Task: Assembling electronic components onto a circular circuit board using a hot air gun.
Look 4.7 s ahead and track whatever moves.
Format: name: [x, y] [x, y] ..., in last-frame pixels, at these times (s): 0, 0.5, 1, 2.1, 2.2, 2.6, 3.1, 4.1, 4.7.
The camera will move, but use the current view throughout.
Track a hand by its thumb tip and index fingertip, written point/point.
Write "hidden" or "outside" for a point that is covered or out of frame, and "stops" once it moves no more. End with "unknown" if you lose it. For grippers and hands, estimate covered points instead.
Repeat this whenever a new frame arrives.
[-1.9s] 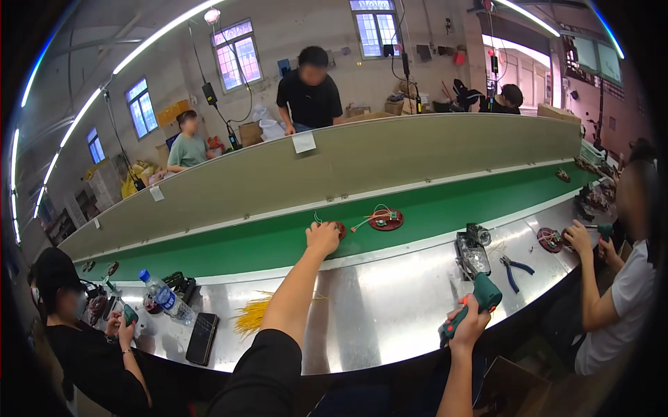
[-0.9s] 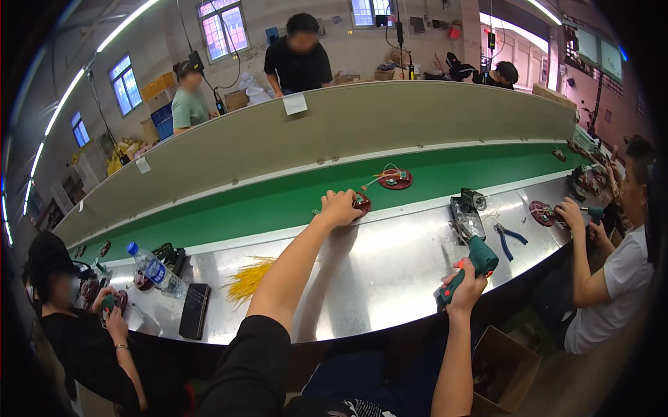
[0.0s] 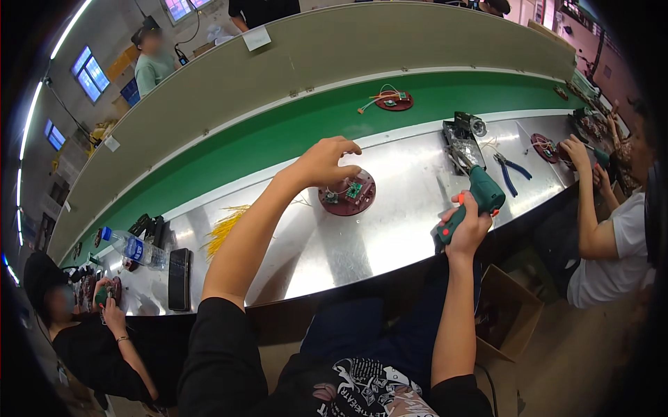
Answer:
left hand: [353, 173]/[356, 157] [344, 199]/[347, 179] [338, 193]/[339, 185] [268, 193]/[271, 191] [255, 205]/[258, 203] [262, 232]/[264, 229] [260, 210]/[260, 207] [264, 205]/[265, 200] [253, 217]/[255, 212]

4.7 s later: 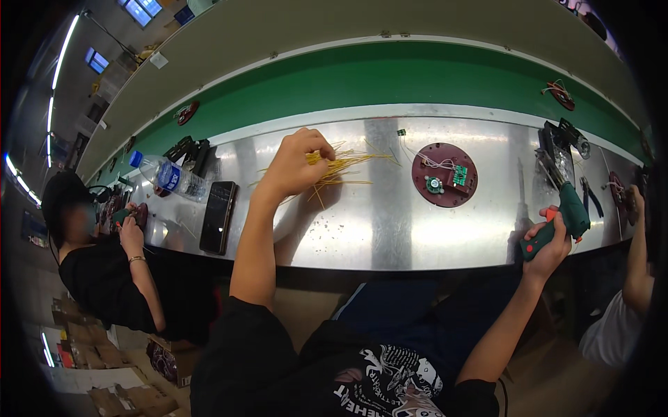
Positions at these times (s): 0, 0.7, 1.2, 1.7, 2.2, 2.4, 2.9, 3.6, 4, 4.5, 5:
green soldering gun: [572, 212] [571, 214] [569, 209] [567, 210] [568, 206] [567, 205] [564, 243] [535, 247] [535, 240] [540, 236] [552, 241]
thin yellow wire: hidden hidden [360, 170] hidden hidden hidden [447, 181] [444, 184] stops
left hand: [325, 161]/[328, 155] [363, 186]/[360, 183] [367, 168]/[369, 167] [365, 165]/[367, 140] [450, 152]/[457, 145] [449, 170]/[450, 152] [444, 187]/[447, 172] [439, 192]/[436, 191] [439, 193]/[437, 192] [440, 194]/[435, 194] [439, 196]/[434, 197]
right hand: [561, 214]/[552, 205] [561, 218]/[552, 208] [556, 211]/[550, 205] [554, 212]/[546, 207] [554, 209]/[547, 203] [554, 208]/[548, 204] [544, 252]/[542, 226] [516, 264]/[520, 230] [517, 260]/[520, 226] [521, 256]/[521, 226] [536, 255]/[529, 243]

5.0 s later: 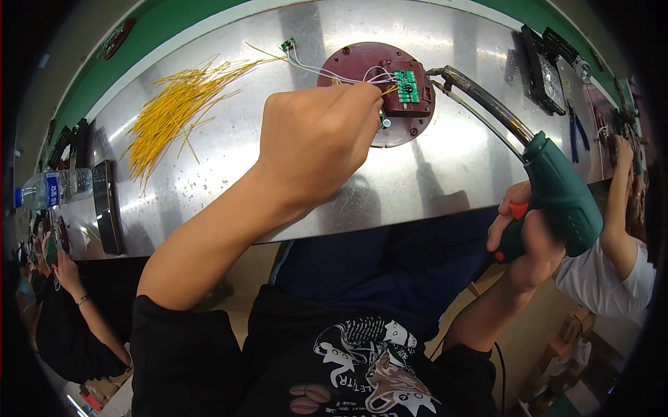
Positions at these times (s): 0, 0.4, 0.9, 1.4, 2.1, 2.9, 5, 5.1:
green soldering gun: [559, 194] [563, 197] [557, 196] [537, 193] [538, 186] [549, 185] [567, 150] [560, 178]
left hand: [376, 107]/[367, 110] [381, 105]/[370, 106] [379, 102]/[374, 94] [374, 103]/[374, 92] [377, 103]/[372, 101] [376, 104]/[372, 101] [373, 103]/[372, 94] [373, 103]/[373, 93]
right hand: [537, 213]/[521, 185] [540, 213]/[528, 185] [528, 212]/[525, 171] [506, 214]/[508, 163] [512, 211]/[508, 161] [526, 203]/[526, 152] [552, 161]/[530, 135] [538, 191]/[527, 147]

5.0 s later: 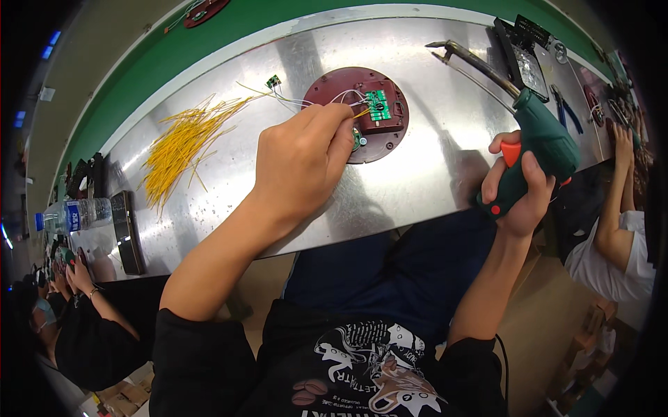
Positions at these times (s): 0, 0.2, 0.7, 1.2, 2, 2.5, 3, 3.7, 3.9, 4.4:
green soldering gun: [546, 138] [541, 166] [517, 182] [517, 173] [521, 158] [557, 133] [542, 109] [539, 115] [539, 115] [553, 128]
round maroon base with circuit board: [356, 115] [356, 115] [356, 115] [356, 115] [356, 115] [356, 115] [356, 115] [356, 115] [356, 115] outside
thin yellow wire: [360, 114] [360, 113] [362, 114] [363, 113] [362, 110] [363, 111] [362, 110] [358, 113] [346, 114] hidden
left hand: [350, 125]/[348, 117] [350, 124]/[348, 116] [349, 125]/[350, 116] [348, 125]/[349, 115] [348, 122]/[348, 114] [351, 123]/[351, 116] [349, 124]/[350, 116] [346, 128]/[346, 119] [336, 130]/[327, 105] [312, 3]/outside
right hand: [531, 151]/[507, 129] [518, 183]/[505, 141] [491, 207]/[490, 157] [493, 199]/[490, 150] [498, 186]/[488, 144] [543, 149]/[518, 124] [534, 120]/[507, 113] [529, 126]/[507, 117] [528, 124]/[508, 117] [538, 128]/[521, 119]

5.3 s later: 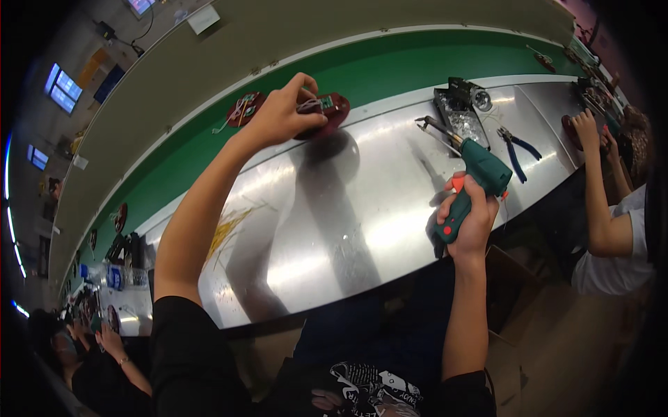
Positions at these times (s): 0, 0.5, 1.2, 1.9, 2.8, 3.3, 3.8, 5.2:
green soldering gun: [485, 170] [487, 167] [483, 163] [482, 164] [444, 247] [416, 263] [427, 281] [436, 271]
round maroon base with circuit board: [322, 115] [309, 240] [302, 243] stops
thin yellow wire: hidden hidden hidden hidden [308, 237] [347, 279] [358, 295] hidden
left hand: [325, 116]/[319, 91] [324, 255]/[337, 225] [204, 234]/[201, 232] [189, 219]/[192, 216] [301, 242]/[301, 238] [335, 290]/[330, 283] [341, 299]/[342, 299] [331, 287]/[326, 285]
right hand: [472, 175]/[458, 177] [470, 173]/[456, 172] [470, 173]/[458, 172] [468, 174]/[456, 172] [411, 278]/[411, 244] [359, 291]/[373, 254] [366, 299]/[380, 275] [387, 292]/[397, 270]

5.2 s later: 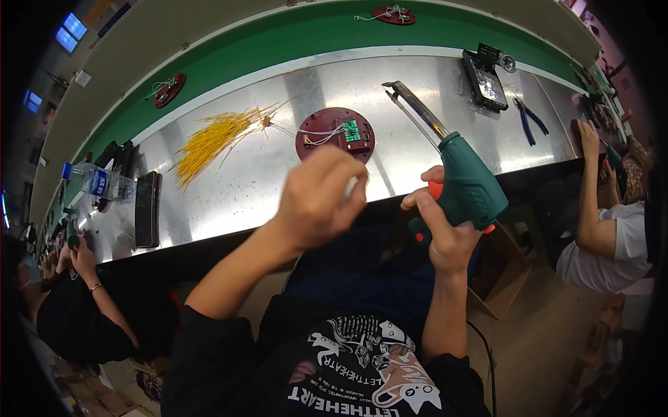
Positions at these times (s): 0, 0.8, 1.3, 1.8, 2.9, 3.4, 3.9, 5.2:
green soldering gun: [470, 182] [448, 182] [449, 180] [461, 176] [473, 176] [469, 185] [467, 188] [466, 173]
thin yellow wire: hidden [340, 136] [343, 136] [343, 136] [344, 136] [327, 140] [343, 136] [343, 138]
left hand: [364, 184]/[364, 176] [328, 141]/[328, 135] [334, 144]/[327, 143] [334, 144]/[326, 144] [330, 143]/[330, 138] [319, 122]/[323, 109] [331, 149]/[335, 142] [334, 152]/[330, 154]
right hand: [418, 201]/[432, 176] [421, 203]/[418, 174] [423, 201]/[420, 174] [427, 198]/[428, 169] [443, 195]/[443, 168] [441, 203]/[440, 176] [439, 208]/[437, 182] [442, 197]/[438, 174]

